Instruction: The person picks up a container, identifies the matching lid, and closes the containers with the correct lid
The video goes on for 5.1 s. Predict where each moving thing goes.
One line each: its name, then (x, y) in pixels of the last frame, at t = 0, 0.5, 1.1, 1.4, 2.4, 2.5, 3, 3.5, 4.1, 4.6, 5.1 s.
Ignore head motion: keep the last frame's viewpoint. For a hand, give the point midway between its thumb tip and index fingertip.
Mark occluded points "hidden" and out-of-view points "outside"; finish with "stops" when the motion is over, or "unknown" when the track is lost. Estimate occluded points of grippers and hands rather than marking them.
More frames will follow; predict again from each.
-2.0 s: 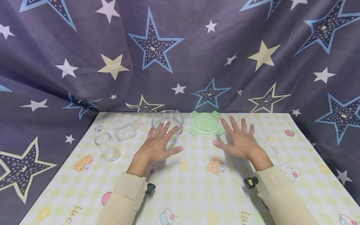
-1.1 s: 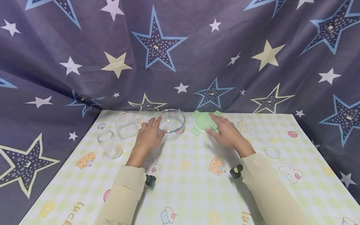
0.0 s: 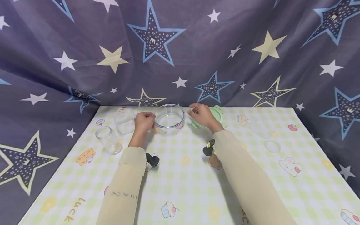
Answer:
round clear glass container: (169, 119) (169, 119) (169, 118) (169, 119) (170, 122) (170, 122) (172, 125) (174, 126) (178, 130) (181, 132) (185, 134)
left hand: (150, 114) (150, 115) (150, 115) (150, 115) (151, 118) (151, 119) (153, 122) (155, 124) (158, 126) (161, 128) (165, 130)
right hand: (184, 109) (179, 112) (179, 112) (179, 112) (180, 116) (181, 116) (183, 119) (184, 121) (188, 126) (192, 128) (196, 131)

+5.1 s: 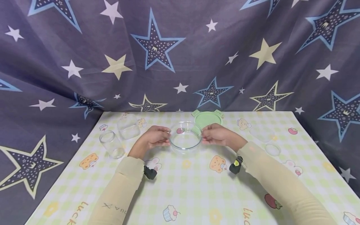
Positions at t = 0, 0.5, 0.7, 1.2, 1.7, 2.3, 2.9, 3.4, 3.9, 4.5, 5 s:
round clear glass container: (186, 137) (190, 140) (193, 140) (198, 141) (203, 141) (205, 141) (209, 140) stops
left hand: (167, 133) (171, 135) (173, 136) (178, 136) (183, 136) (186, 136) stops
right hand: (197, 134) (202, 137) (204, 138) (209, 138) (214, 138) (216, 137) (220, 136) (220, 135) (220, 135) (221, 130) (219, 122)

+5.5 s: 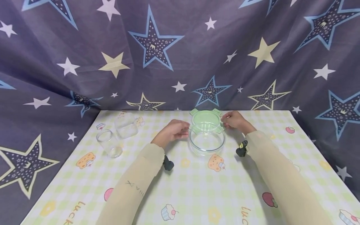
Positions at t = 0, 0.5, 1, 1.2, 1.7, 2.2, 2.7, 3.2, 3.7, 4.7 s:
green lid with four flaps: (206, 121) (206, 121) (206, 120) (206, 120) (206, 120) (206, 119) (205, 118) (205, 117) (204, 109) (205, 102)
left hand: (185, 125) (188, 121) (187, 116) (188, 114) (189, 114) (189, 113) (190, 115) (189, 113) (188, 107) (187, 99)
right hand: (217, 119) (216, 119) (215, 119) (214, 119) (213, 119) (214, 119) (213, 118) (212, 117) (212, 112) (214, 101)

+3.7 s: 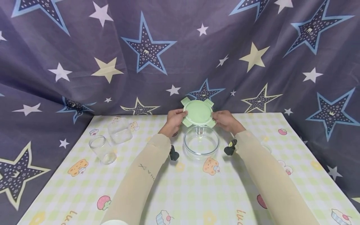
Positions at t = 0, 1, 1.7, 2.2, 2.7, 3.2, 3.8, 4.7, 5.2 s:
green lid with four flaps: (199, 112) (199, 105) (200, 104) (200, 105) (199, 106) (200, 109) (201, 113) stops
left hand: (183, 111) (182, 103) (182, 104) (182, 106) (182, 109) (181, 109) (182, 111) (178, 107) (180, 109)
right hand: (206, 115) (208, 104) (210, 103) (211, 105) (215, 106) (212, 110) (210, 113) (210, 115) (209, 117)

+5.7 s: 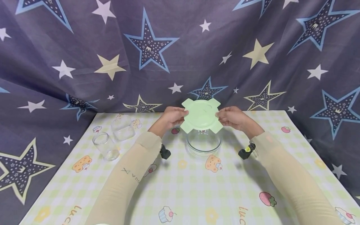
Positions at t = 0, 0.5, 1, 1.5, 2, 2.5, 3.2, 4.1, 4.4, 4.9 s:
green lid with four flaps: (201, 115) (202, 116) (202, 118) (203, 120) (202, 125) (202, 129) (203, 133) stops
left hand: (184, 111) (184, 112) (184, 114) (184, 116) (184, 120) (183, 125) (184, 128) (185, 131) stops
right hand: (211, 115) (212, 111) (212, 113) (213, 115) (213, 121) (213, 126) (213, 130) (214, 131) stops

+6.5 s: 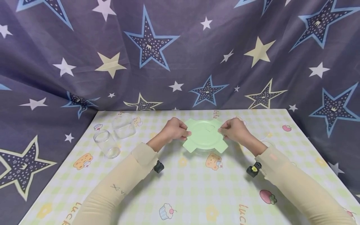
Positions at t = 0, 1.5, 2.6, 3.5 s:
left hand: (185, 131) (191, 145) stops
right hand: (215, 131) (212, 148) stops

